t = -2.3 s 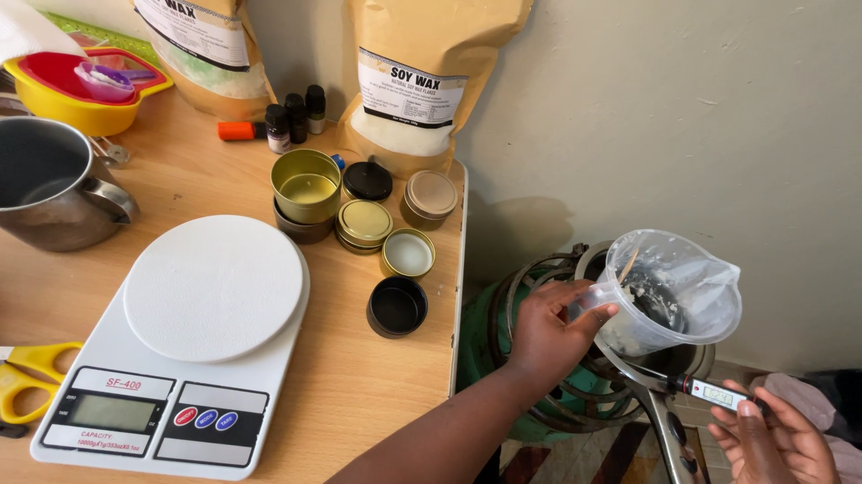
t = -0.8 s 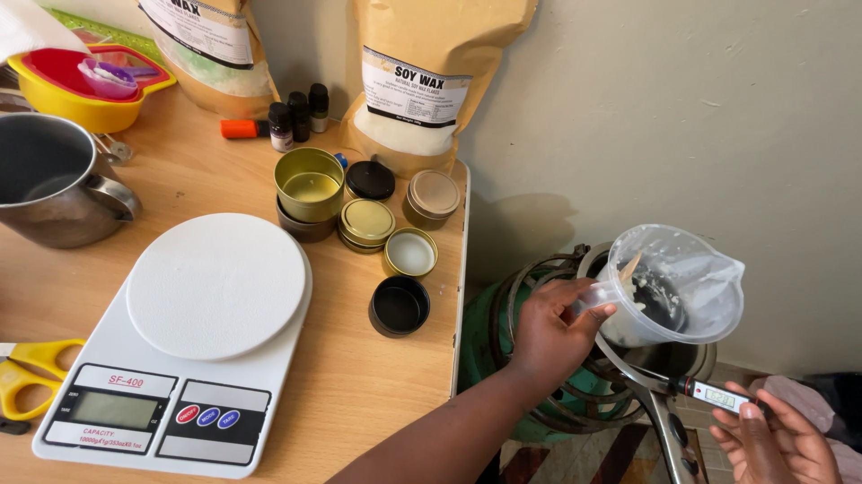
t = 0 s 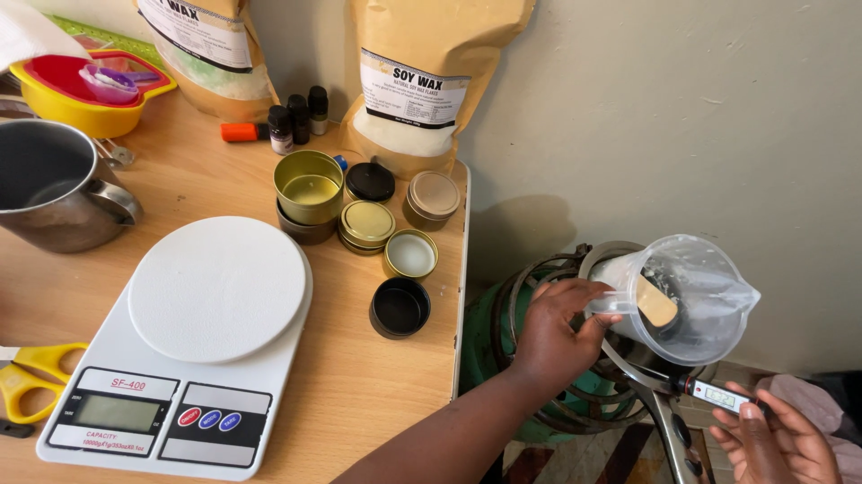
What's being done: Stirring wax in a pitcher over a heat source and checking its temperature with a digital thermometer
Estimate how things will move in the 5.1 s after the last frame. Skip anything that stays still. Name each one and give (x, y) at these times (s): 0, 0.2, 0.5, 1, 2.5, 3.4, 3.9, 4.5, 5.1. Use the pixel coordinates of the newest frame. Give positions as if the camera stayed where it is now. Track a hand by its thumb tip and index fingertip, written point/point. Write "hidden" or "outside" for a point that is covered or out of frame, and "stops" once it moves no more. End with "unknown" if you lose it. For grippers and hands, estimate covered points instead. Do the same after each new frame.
clear plastic pitcher: (680, 298) (684, 301) (685, 303) (686, 305) (666, 277) (664, 279) (664, 279) (672, 297) (680, 297)
digital probe thermometer: (704, 390) (704, 390) (707, 392) (710, 394) (706, 388) (710, 391) (708, 392) (706, 393) (723, 399)
wooden stirring stick: (653, 300) (660, 324) (667, 336) (668, 341) (664, 308) (646, 295) (644, 293) (657, 308) (649, 304)
left hand: (614, 315)/(613, 295) (612, 315)/(612, 294) (610, 317)/(613, 295) (607, 319)/(615, 301) (610, 305)/(598, 281) (605, 302)/(597, 279) (599, 296)/(593, 270) (605, 299)/(603, 271) (602, 295)/(607, 272)
right hand: (747, 408)/(753, 394) (745, 407)/(751, 393) (746, 406)/(751, 395) (750, 407)/(755, 396) (748, 401)/(754, 391) (751, 405)/(757, 396) (750, 407)/(756, 399) (750, 406)/(755, 396) (766, 411)/(774, 403)

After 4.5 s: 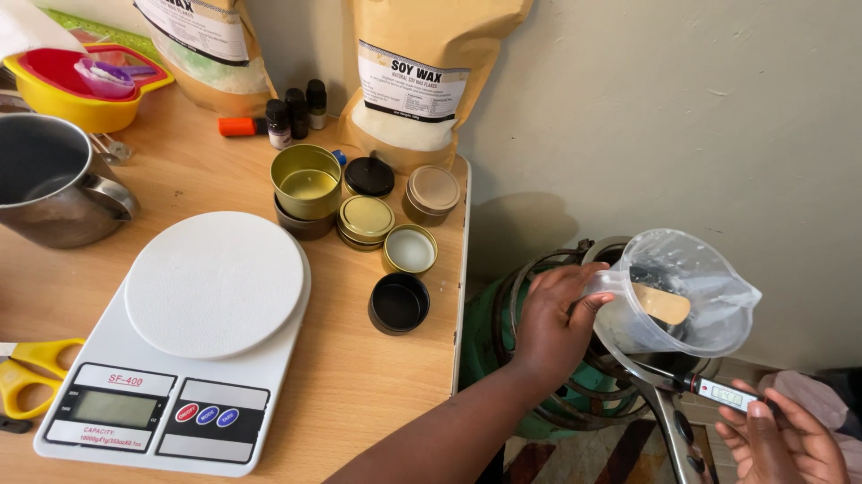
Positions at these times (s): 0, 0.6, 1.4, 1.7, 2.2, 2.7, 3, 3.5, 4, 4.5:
digital probe thermometer: (710, 390) (729, 397) (721, 393) (714, 391) (720, 397) (706, 395) (708, 394) (707, 387) (708, 395) (709, 395)
wooden stirring stick: (660, 304) (652, 301) (640, 289) (644, 293) (644, 296) (651, 301) (646, 299) (651, 304) (653, 306) (655, 311)
right hand: (755, 403)/(760, 393) (771, 409)/(779, 401) (765, 408)/(775, 395) (756, 403)/(771, 390) (763, 413)/(773, 399) (752, 408)/(760, 394) (753, 410)/(760, 395) (751, 401)/(761, 388) (753, 412)/(761, 396) (754, 411)/(764, 397)

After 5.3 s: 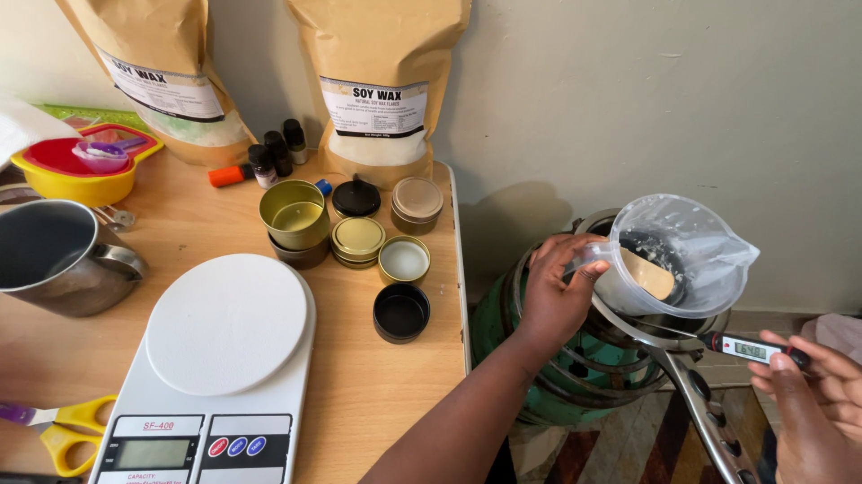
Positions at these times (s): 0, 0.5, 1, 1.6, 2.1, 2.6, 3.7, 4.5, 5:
digital probe thermometer: (730, 346) (763, 363) (792, 377) (372, 383) (338, 404) stops
wooden stirring stick: (646, 274) (644, 271) (646, 272) (648, 274) (649, 277) (667, 290) (713, 258) (747, 269) (768, 311)

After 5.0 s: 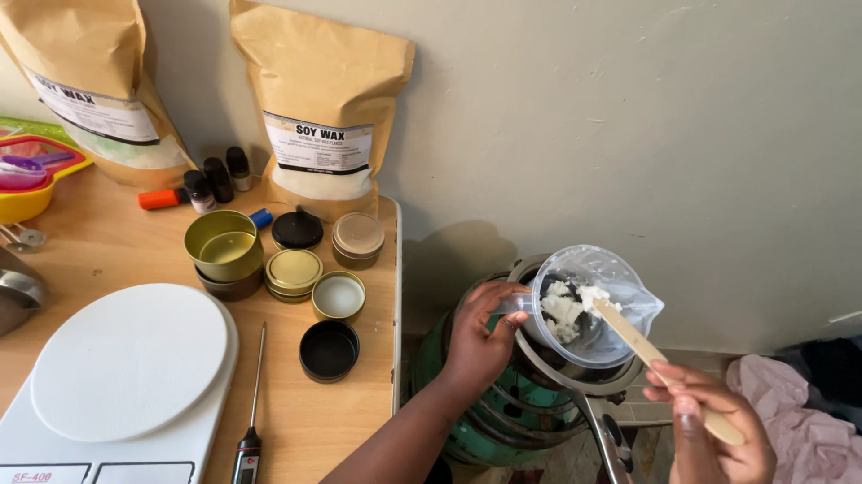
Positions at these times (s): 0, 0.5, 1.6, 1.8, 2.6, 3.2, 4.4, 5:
clear plastic pitcher: (590, 305) (589, 304) (585, 313) (580, 314) (585, 311) (585, 310) (585, 323) (575, 303)
wooden stirring stick: (660, 363) (651, 380) (623, 326) (608, 327) (628, 314) (611, 320) (622, 322) (613, 334)
right hand: (674, 399)/(663, 386) (688, 397)/(662, 388) (636, 331)/(637, 334) (617, 314)/(616, 320) (656, 305)/(643, 296) (633, 324)/(628, 325) (630, 300)/(642, 313) (624, 315)/(620, 315)

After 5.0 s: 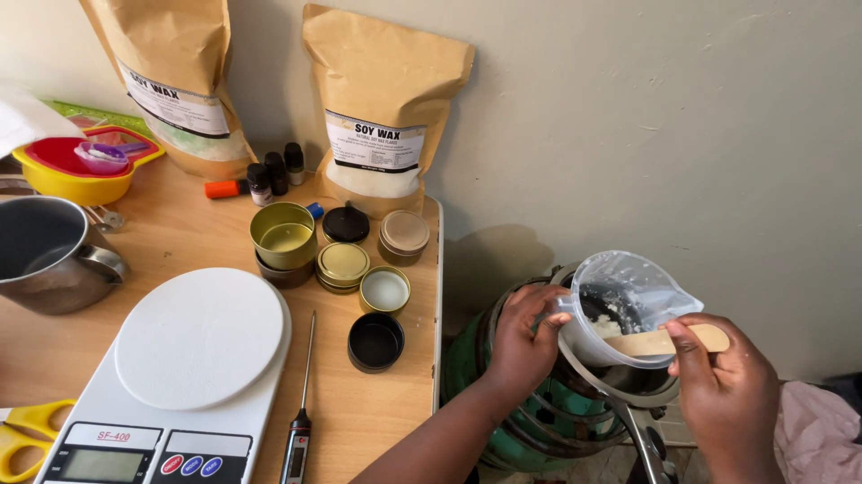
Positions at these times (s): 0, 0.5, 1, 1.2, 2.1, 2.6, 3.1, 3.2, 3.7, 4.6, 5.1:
clear plastic pitcher: (626, 309) (627, 303) (644, 325) (642, 320) (638, 324) (638, 317) (641, 319) (640, 319) (635, 321) (644, 323) (639, 313)
wooden stirring stick: (665, 343) (676, 330) (658, 327) (660, 328) (678, 339) (662, 342) (686, 327) (697, 328) (678, 325) (708, 349) (678, 368)
left hand: (563, 310)/(570, 293) (571, 313)/(571, 292) (589, 332)/(594, 309) (585, 329)/(589, 304) (583, 328)/(584, 303) (575, 328)/(584, 302) (584, 331)/(586, 305) stops
right hand: (679, 324)/(674, 324) (712, 317)/(698, 315) (686, 324)/(672, 317) (693, 333)/(677, 322) (706, 321)/(691, 322) (695, 350)/(668, 334) (715, 326)/(704, 326) (721, 321)/(713, 330) (693, 321)/(695, 327) (747, 343)/(739, 347) (688, 387)/(707, 369)

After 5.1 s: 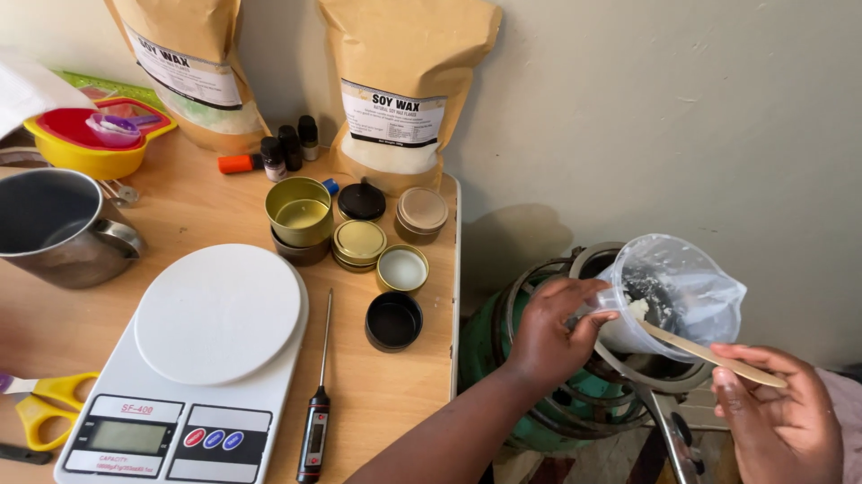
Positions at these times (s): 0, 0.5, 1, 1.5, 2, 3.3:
clear plastic pitcher: (671, 297) (662, 301) (665, 305) (666, 308) (655, 286) (656, 270)
wooden stirring stick: (710, 355) (711, 358) (705, 361) (701, 360) (676, 346) (662, 351)
left hand: (610, 314)/(609, 287) (605, 312)/(607, 286) (604, 311)/(607, 291) (607, 313)/(608, 291) (600, 314)/(607, 289) (592, 311)/(599, 287)
right hand: (719, 375)/(742, 357) (756, 425)/(784, 384) (713, 403)/(772, 382) (684, 366)/(748, 352) (672, 331)/(703, 328) (663, 383)/(666, 372)

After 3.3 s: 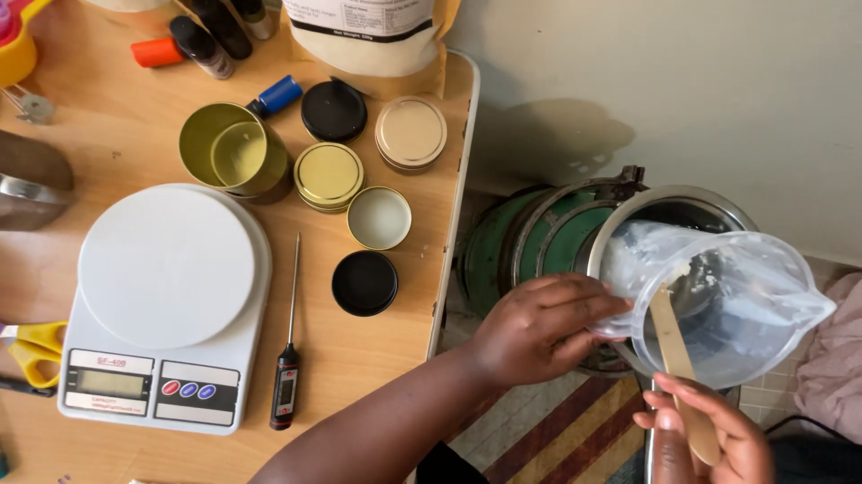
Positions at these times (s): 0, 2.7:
clear plastic pitcher: (714, 302) (748, 340)
left hand: (604, 328)/(622, 304) (638, 376)/(643, 336)

